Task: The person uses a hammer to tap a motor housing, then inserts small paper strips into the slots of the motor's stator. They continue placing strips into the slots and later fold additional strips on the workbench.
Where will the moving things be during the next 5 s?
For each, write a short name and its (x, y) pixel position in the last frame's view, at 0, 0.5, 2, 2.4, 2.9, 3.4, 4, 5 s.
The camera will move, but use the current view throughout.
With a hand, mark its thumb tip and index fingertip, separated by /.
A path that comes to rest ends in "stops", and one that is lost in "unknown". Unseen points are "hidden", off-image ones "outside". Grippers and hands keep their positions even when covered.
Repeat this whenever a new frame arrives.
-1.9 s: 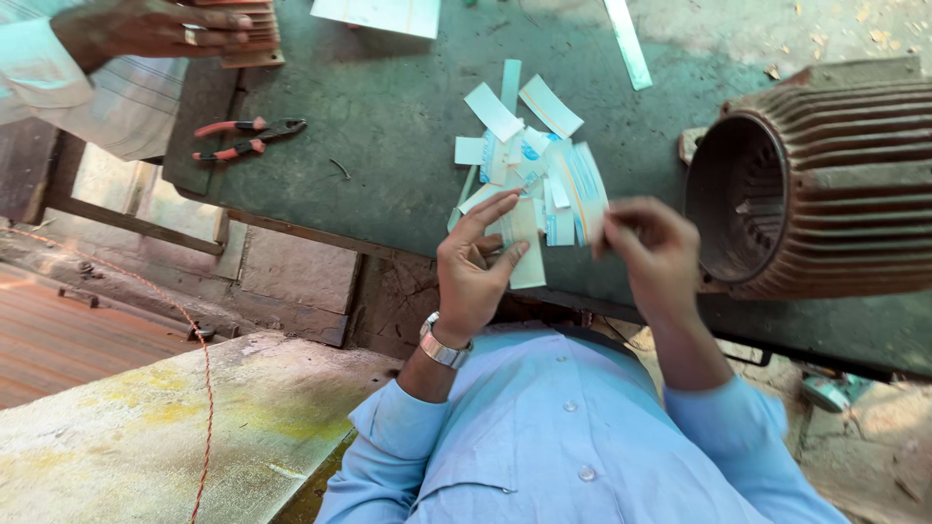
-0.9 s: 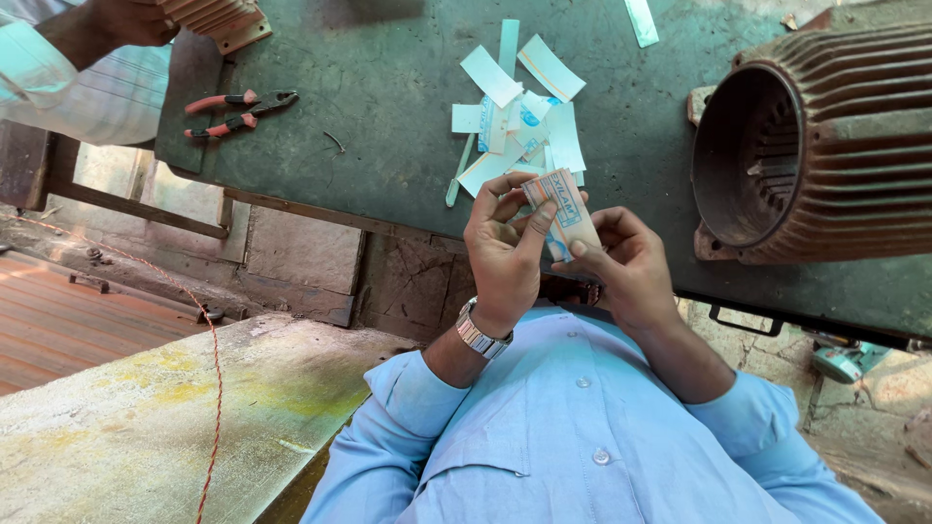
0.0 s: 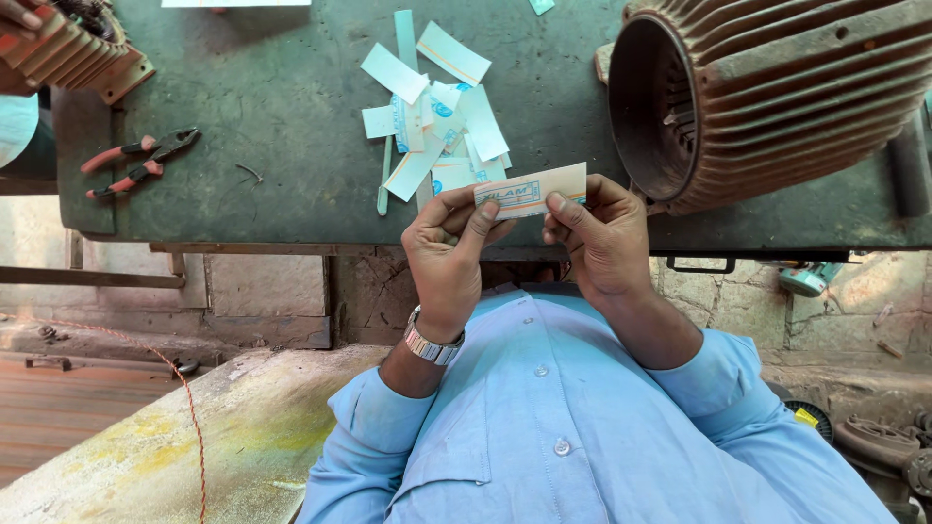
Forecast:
paper strip with blue lettering and orange line: (532, 191) (531, 195) (534, 191) (532, 192) (530, 195) (549, 169) (502, 162) (267, 184)
paper strip with round blue logo: hidden hidden hidden hidden hidden (445, 206) (305, 174) (305, 174)
pile of cut paper strips: (434, 119) (434, 119) (434, 119) (434, 119) (434, 119) (434, 119) (434, 119) (387, 122)
left hand: (492, 205)/(490, 187) (485, 212)/(486, 193) (481, 216)/(461, 202) (479, 215)/(460, 205) (477, 213)/(458, 212) (401, 212)/(391, 208) (415, 227)/(401, 214) (265, 174)/(277, 161)
right hand: (559, 198)/(560, 194) (565, 198)/(560, 190) (575, 190)/(571, 183) (575, 192)/(570, 186) (573, 194)/(567, 184) (573, 186)/(565, 186) (521, 192)/(530, 200) (396, 168)/(409, 118)

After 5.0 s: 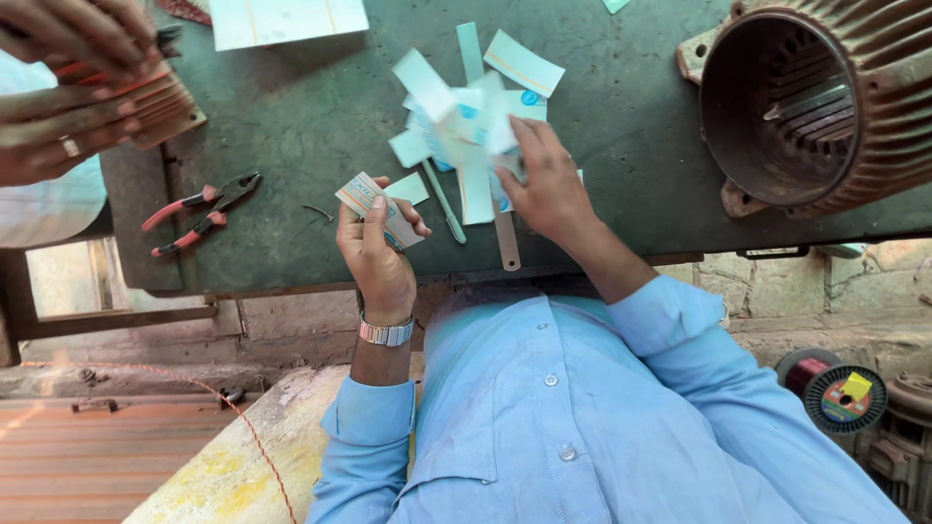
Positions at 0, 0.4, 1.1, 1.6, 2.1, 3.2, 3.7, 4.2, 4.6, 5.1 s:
paper strip with blue lettering and orange line: (379, 210) (361, 230) (654, 177) (842, 153) (843, 174) outside outside outside (921, 260) outside
left hand: (377, 199)/(385, 184) (366, 216)/(367, 203) (661, 161)/(671, 172) (860, 132)/(828, 110) (854, 157)/(828, 135) outside outside outside (857, 259)/(864, 243) (901, 263)/(907, 246)
right hand: (499, 174)/(510, 119) (570, 184)/(564, 155) outside/(925, 266) outside outside outside outside outside outside outside

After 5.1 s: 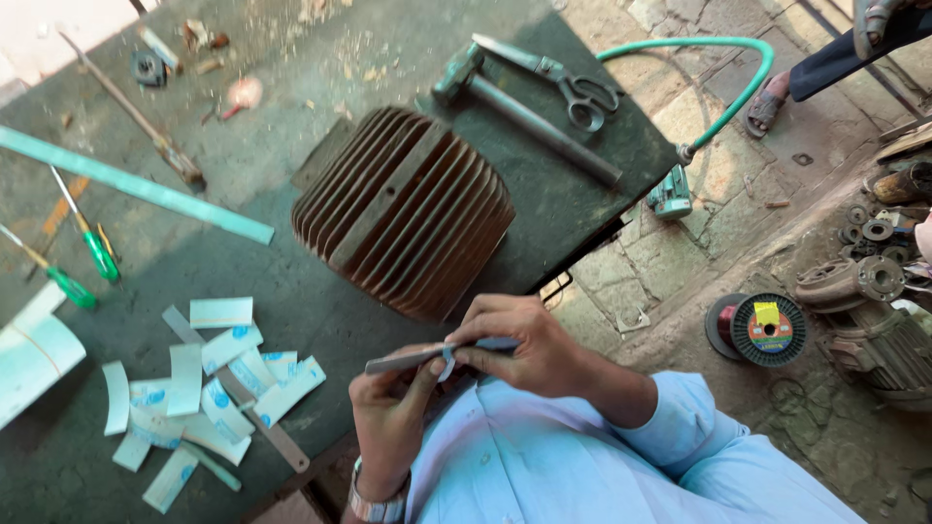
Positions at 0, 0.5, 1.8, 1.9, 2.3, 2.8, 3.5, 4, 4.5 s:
paper strip with blue lettering and orange line: (446, 362) (453, 381) (452, 365) stops
flat steel strip: (440, 352) (452, 356) (448, 341) (448, 342) (448, 337) (450, 336) (446, 342) (431, 347) (411, 344)
left hand: (442, 362)/(444, 346) (455, 365)/(455, 346) (450, 349)/(451, 336) (451, 348)/(451, 336) (448, 345)/(450, 333) (450, 343)/(451, 333) (454, 342)/(455, 333) (454, 339)/(457, 334) (446, 331)/(451, 328)
right hand: (460, 359)/(450, 343) (473, 358)/(462, 341) (470, 343)/(457, 329) (470, 342)/(457, 329) (472, 340)/(458, 321) (472, 340)/(461, 322) (465, 342)/(440, 322) (459, 340)/(445, 329) (459, 345)/(434, 326)

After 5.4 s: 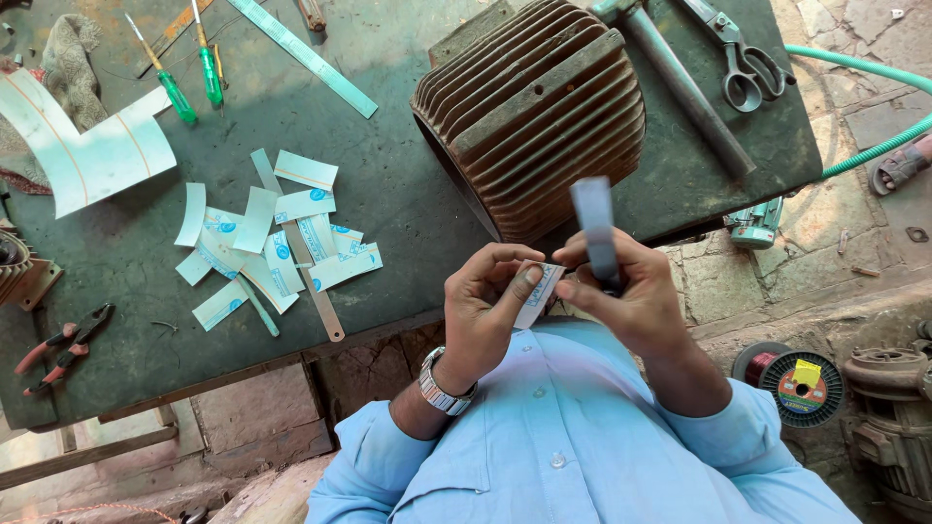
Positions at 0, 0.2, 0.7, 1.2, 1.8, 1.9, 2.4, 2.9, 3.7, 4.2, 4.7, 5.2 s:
paper strip with blue lettering and orange line: (537, 294) (536, 278) (556, 276) (564, 285) (558, 312) (559, 316) (568, 293) (557, 286) (555, 307) (548, 298) (539, 304) (531, 311)
flat steel strip: (596, 230) (591, 252) (596, 262) (599, 252) (610, 244) (623, 244) (610, 233) (598, 287) (586, 260) (552, 267) (552, 263) (567, 261)
left hand: (537, 273)/(540, 255) (548, 280)/(546, 262) (552, 283)/(552, 269) (555, 288)/(554, 275) (558, 292)/(557, 286) (557, 291)/(557, 286) (559, 289)/(557, 279) (553, 290)/(556, 278) (555, 300)/(551, 290) (548, 300)/(543, 286) (543, 286)/(535, 286) (535, 288)/(531, 289)
right hand: (565, 283)/(568, 263) (557, 281)/(565, 265) (565, 284)/(567, 267) (568, 293)/(568, 275) (570, 297)/(570, 290) (572, 296)/(569, 290) (575, 295)/(575, 285) (561, 291)/(572, 282) (563, 301)/(575, 299) (558, 293)/(566, 292) (550, 288)/(557, 289) (545, 301)/(550, 296)

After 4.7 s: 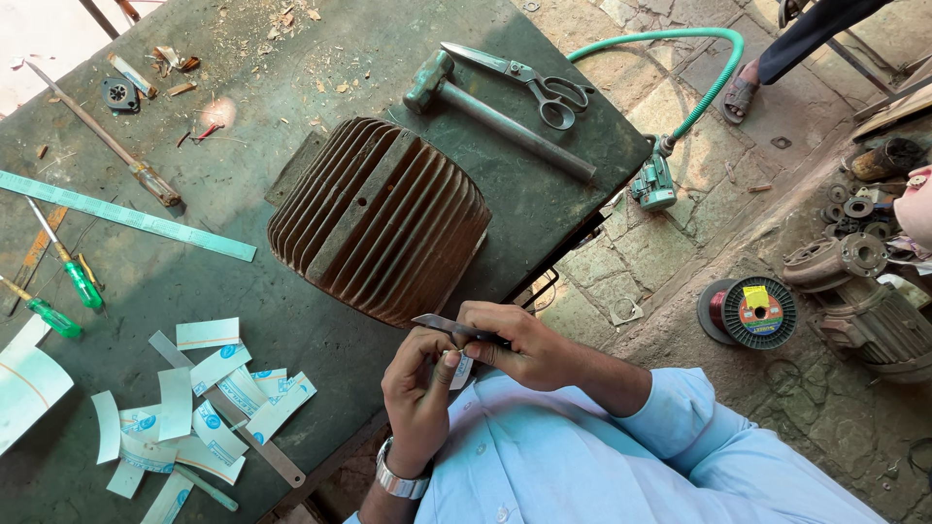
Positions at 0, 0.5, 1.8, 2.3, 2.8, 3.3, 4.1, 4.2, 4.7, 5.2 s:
paper strip with blue lettering and orange line: (460, 370) (457, 379) (458, 350) (462, 344) (469, 350) (466, 359) (444, 388) (443, 387) (447, 398) (438, 388)
flat steel strip: (456, 329) (468, 320) (488, 294) (490, 289) (485, 311) (484, 298) (467, 325) (463, 317) (457, 327) (416, 358)
left hand: (457, 353)/(452, 354) (453, 356)/(452, 357) (442, 342)/(445, 337) (457, 346)/(450, 339) (461, 350)/(454, 345) (456, 355)/(456, 353) (426, 390)/(422, 385) (428, 392)/(426, 388) (429, 392)/(428, 387) (427, 378)/(423, 379)
right hand: (463, 352)/(470, 349) (464, 365)/(467, 358) (471, 350)/(473, 339) (474, 344)/(477, 338) (475, 343)/(478, 339) (468, 349)/(471, 341) (451, 374)/(453, 369) (450, 372)/(450, 366) (458, 392)/(464, 379) (448, 350)/(433, 352)

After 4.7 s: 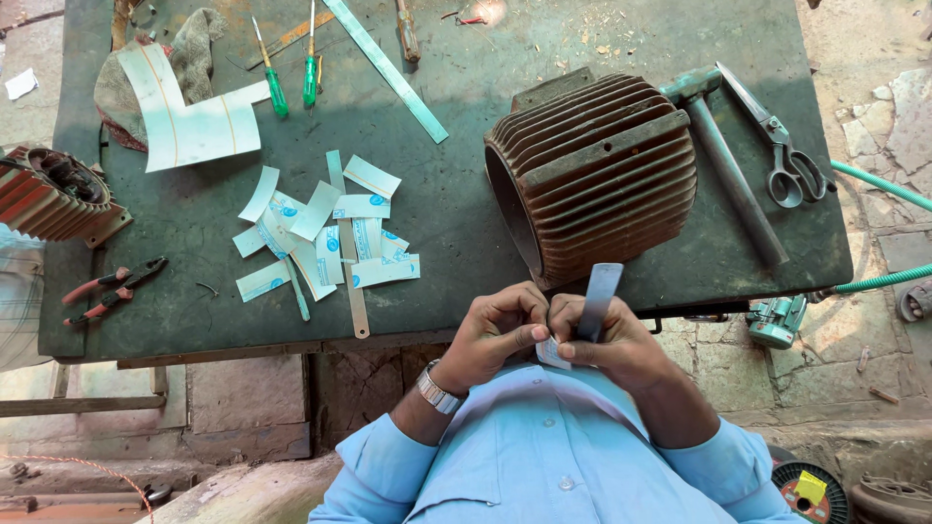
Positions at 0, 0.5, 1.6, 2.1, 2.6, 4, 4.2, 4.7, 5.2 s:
paper strip with blue lettering and orange line: (552, 351) (552, 338) (567, 332) (572, 331) (570, 352) (574, 351) (572, 348) (529, 322) (540, 334)
flat steel strip: (599, 301) (549, 301) (565, 293) (558, 294) (548, 301) (559, 316) (555, 303) (625, 324) (587, 321)
left hand: (547, 334)/(543, 331) (551, 323)/(544, 321) (568, 321)/(569, 309) (564, 316)/(559, 308) (561, 325)/(559, 321) (574, 341)/(565, 333) (562, 326)/(559, 321) (529, 310)/(534, 303) (537, 327)/(531, 292)
right hand: (564, 353)/(571, 347) (582, 314)/(566, 307) (577, 312)/(564, 284) (572, 319)/(563, 278) (575, 323)/(540, 299) (585, 342)/(551, 303) (583, 330)/(553, 304) (601, 327)/(603, 305) (574, 340)/(569, 320)

